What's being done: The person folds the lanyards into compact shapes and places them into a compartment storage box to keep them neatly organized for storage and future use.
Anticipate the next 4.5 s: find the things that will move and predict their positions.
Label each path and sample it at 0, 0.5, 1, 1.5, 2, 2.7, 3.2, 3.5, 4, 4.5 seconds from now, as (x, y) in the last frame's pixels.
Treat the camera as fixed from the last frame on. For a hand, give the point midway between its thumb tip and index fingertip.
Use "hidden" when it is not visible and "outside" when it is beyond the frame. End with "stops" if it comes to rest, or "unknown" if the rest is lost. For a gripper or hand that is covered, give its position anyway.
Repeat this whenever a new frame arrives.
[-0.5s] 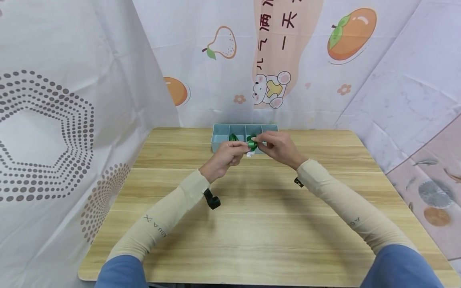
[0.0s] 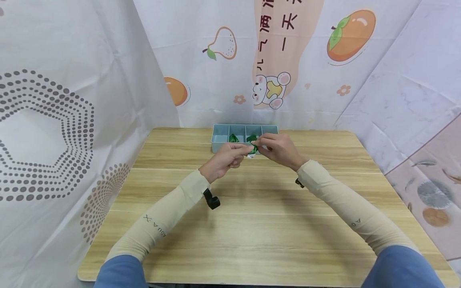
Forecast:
green lanyard with white clip: (252, 148) (249, 143) (249, 145) (246, 147) (247, 147) (249, 146) (249, 147) (247, 148) (240, 144) (233, 136)
left hand: (251, 149) (248, 144) (246, 148) (246, 144) (243, 143) (211, 138) (210, 143) stops
right hand: (253, 146) (251, 144) (249, 148) (245, 150) (245, 151) (248, 152) (249, 154) (247, 154) (240, 149) (232, 140)

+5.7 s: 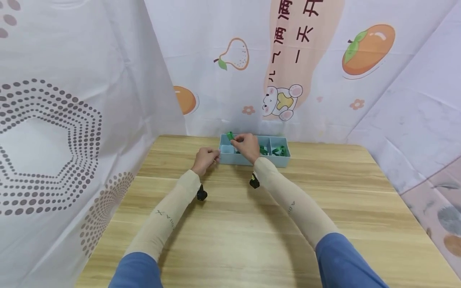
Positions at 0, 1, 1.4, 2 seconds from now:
green lanyard with white clip: (230, 137) (225, 142) (224, 144) (223, 148)

